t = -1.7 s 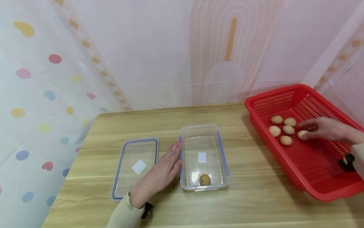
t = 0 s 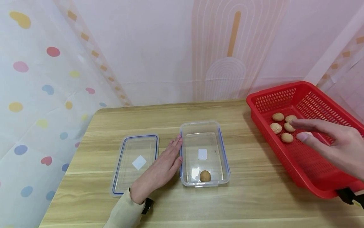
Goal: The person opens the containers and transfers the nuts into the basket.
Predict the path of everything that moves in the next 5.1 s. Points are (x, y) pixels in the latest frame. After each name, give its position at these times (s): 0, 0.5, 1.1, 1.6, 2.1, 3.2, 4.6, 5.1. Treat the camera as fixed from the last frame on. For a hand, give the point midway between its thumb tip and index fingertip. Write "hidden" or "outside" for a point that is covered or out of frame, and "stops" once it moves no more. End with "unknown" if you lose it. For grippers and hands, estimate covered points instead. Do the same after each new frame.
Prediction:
brown walnut: (205, 176) (205, 176) (205, 176) (205, 176) (205, 176) (205, 177) (215, 167) (224, 167)
right hand: (283, 129) (264, 143) (224, 156) (201, 161) (192, 166) (195, 177) (204, 167) (213, 166)

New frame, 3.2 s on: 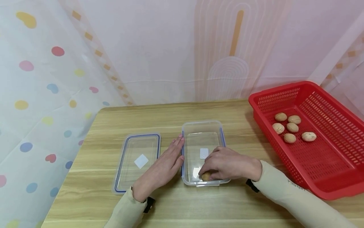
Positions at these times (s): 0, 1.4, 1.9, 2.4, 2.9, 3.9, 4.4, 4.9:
brown walnut: (206, 176) (216, 166) (225, 166) (247, 162) (271, 152) (300, 139) (294, 132) (286, 133)
right hand: (196, 176) (205, 166) (214, 165) (236, 163) (260, 155) (291, 139) (284, 131) (274, 133)

